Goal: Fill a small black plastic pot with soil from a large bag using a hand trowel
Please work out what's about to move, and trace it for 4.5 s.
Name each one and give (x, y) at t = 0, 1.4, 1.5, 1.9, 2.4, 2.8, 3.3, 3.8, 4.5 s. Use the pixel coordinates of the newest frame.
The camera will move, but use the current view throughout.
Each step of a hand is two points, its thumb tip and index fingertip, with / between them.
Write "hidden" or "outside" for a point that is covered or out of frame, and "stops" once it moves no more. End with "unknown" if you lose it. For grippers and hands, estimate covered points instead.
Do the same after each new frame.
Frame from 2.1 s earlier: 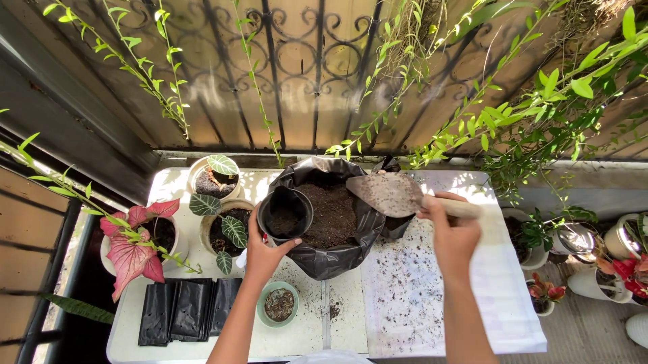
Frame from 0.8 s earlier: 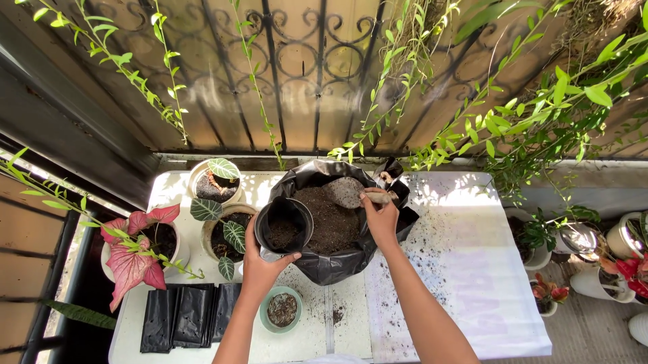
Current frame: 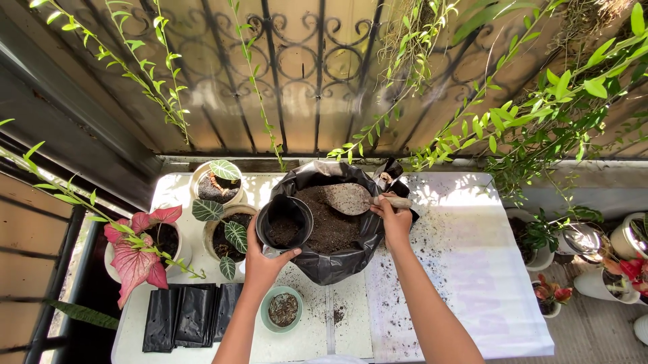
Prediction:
small black plastic pot: (283, 224) (306, 228) (306, 228) (300, 223) (288, 223) stops
hand trowel with wooden handle: (364, 200) (338, 225) (332, 228) (369, 222) (364, 199) (363, 211) (363, 216) (376, 216) (361, 220)
left hand: (299, 252)/(257, 213) (325, 253)/(283, 208) (326, 253)/(284, 207) (319, 250)/(276, 207) (304, 251)/(260, 212) stops
right hand: (381, 198)/(381, 195) (334, 242)/(338, 232) (330, 247)/(331, 237) (385, 234)/(390, 220) (359, 207)/(365, 199) (363, 213)/(367, 206) (368, 217)/(370, 212) (392, 216)/(393, 211) (377, 216)/(377, 213)

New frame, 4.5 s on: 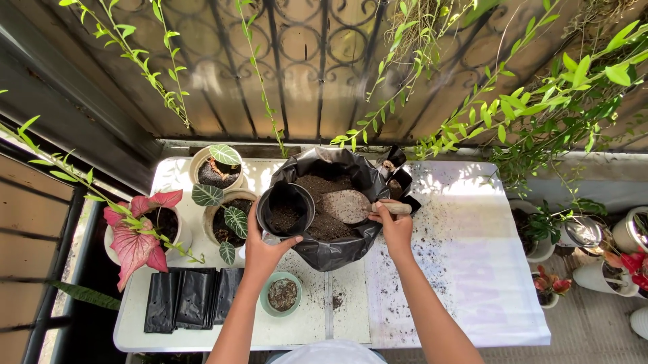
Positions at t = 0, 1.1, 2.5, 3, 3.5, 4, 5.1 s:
small black plastic pot: (286, 211) (296, 203) (288, 206) (282, 207) (281, 207) (275, 208) (281, 209)
hand trowel with wooden handle: (362, 207) (405, 201) (399, 207) (364, 214) (359, 217) (374, 196) (360, 209)
left hand: (302, 240)/(257, 199) (311, 227)/(269, 190) (304, 232)/(260, 194) (299, 235)/(253, 197) (300, 234)/(253, 197) (293, 236)/(246, 200) (298, 235)/(254, 198)
right hand: (379, 203)/(378, 200) (435, 197)/(437, 200) (429, 205)/(433, 201) (370, 207)/(373, 208) (369, 207)/(371, 210) (396, 191)/(398, 191) (372, 209)/(374, 203)

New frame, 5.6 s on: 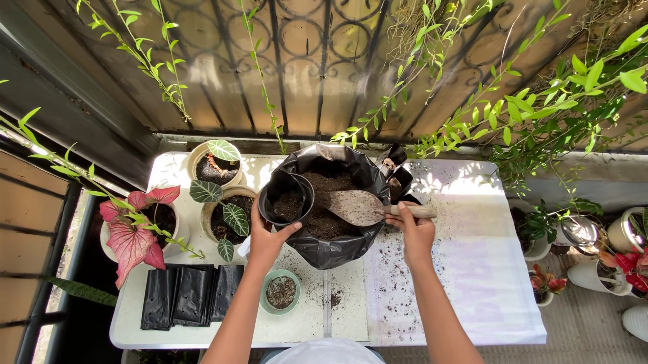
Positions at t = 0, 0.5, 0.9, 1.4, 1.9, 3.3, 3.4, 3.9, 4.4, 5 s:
small black plastic pot: (287, 200) (311, 204) (312, 209) (308, 209) (310, 210) (290, 207) (291, 207) (288, 208) (285, 203) (306, 201)
hand trowel with wooden handle: (375, 208) (403, 204) (348, 212) (336, 219) (338, 215) (368, 195) (366, 197) (369, 200) (379, 202) (416, 204)
left hand: (302, 226)/(261, 193) (329, 231)/(290, 184) (331, 234)/(291, 186) (327, 235)/(287, 188) (329, 235)/(288, 188) (306, 234)/(262, 194) (306, 234)/(262, 194) (304, 236)/(259, 195) (302, 230)/(257, 189) (320, 226)/(279, 184)
right hand: (400, 205)/(401, 204) (443, 199)/(443, 197) (348, 221)/(356, 212) (338, 230)/(340, 221) (339, 225)/(342, 216) (375, 195)/(377, 191) (375, 195)/(376, 191) (381, 195)/(382, 191) (401, 198)/(400, 195) (453, 200)/(451, 198)

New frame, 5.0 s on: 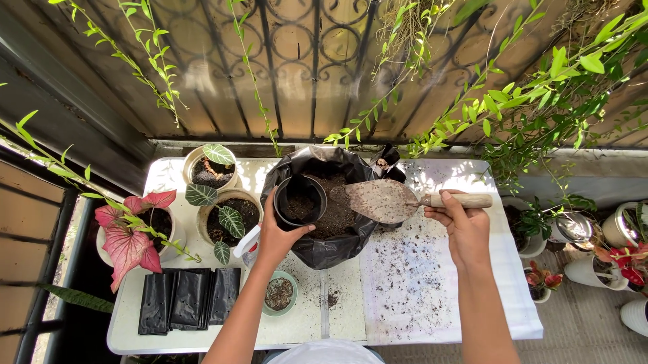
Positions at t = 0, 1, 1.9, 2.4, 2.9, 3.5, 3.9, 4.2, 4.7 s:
small black plastic pot: (300, 201) (299, 216) (302, 217) (301, 216) (302, 215) (271, 209) (268, 212) (264, 209) (266, 205)
hand trowel with wooden handle: (408, 201) (333, 223) (333, 231) (332, 222) (322, 230) (356, 200) (344, 203) (331, 207) (351, 209)
left hand: (314, 226)/(273, 185) (317, 242)/(278, 197) (314, 244)/(278, 200) (316, 245)/(278, 199) (316, 242)/(276, 199) (291, 234)/(240, 196) (290, 238)/(238, 199) (285, 234)/(233, 197) (284, 231)/(235, 197)
right hand: (444, 196)/(442, 194) (338, 235)/(340, 224) (332, 250)/(340, 233) (327, 240)/(336, 226) (320, 253)/(323, 236) (366, 202)/(370, 197) (357, 199)/(357, 196) (339, 206)/(342, 202) (372, 206)/(373, 202)

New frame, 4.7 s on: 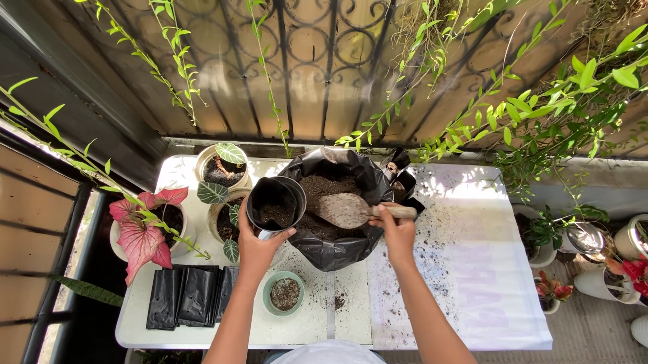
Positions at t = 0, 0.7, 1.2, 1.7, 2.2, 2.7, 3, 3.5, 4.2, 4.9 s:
small black plastic pot: (276, 204) (313, 206) (309, 212) (311, 212) (315, 214) (314, 215) (309, 216) (310, 216) (310, 215) (297, 207)
hand trowel with wooden handle: (360, 211) (403, 209) (344, 216) (349, 221) (356, 225) (345, 229) (342, 222) (346, 225) (346, 228) (405, 210)
left hand: (294, 231)/(246, 196) (329, 235)/(289, 186) (326, 240)/(289, 192) (327, 240)/(290, 193) (328, 242)/(294, 195) (328, 244)/(292, 196) (324, 243)/(288, 197) (327, 246)/(288, 198) (326, 244)/(288, 197) (313, 234)/(270, 196)
right hand: (382, 209)/(383, 205) (445, 204)/(445, 201) (344, 237)/(349, 220) (351, 240)/(357, 224) (354, 241)/(364, 228) (343, 239)/(352, 230) (341, 240)/(349, 228) (342, 245)/(351, 230) (344, 251)/(351, 232) (432, 220)/(436, 214)

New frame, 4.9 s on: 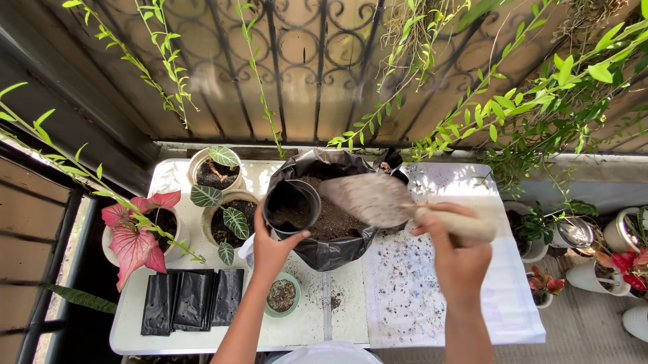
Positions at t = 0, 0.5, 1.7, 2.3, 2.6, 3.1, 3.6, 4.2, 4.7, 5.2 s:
small black plastic pot: (292, 207) (268, 201) (274, 198) (301, 210) (301, 214) (269, 204) (275, 206) (286, 204) (305, 214) (308, 217)
hand trowel with wooden handle: (397, 207) (350, 198) (369, 203) (365, 203) (333, 219) (372, 200) (338, 204) (388, 212) (345, 209) (332, 221)
left hand: (308, 234)/(264, 198) (288, 222)/(238, 192) (293, 222)/(247, 190) (320, 237)/(277, 192) (318, 242)/(278, 197) (287, 227)/(239, 193) (293, 230)/(246, 195) (303, 229)/(259, 191) (323, 241)/(283, 195) (320, 242)/(285, 203)
right hand: (424, 216)/(428, 210) (361, 196)/(363, 191) (393, 199)/(395, 197) (386, 207)/(390, 199) (331, 238)/(336, 223) (386, 201)/(390, 196) (346, 203)/(348, 200) (416, 208)/(415, 208) (351, 224)/(355, 212) (324, 238)/(332, 227)

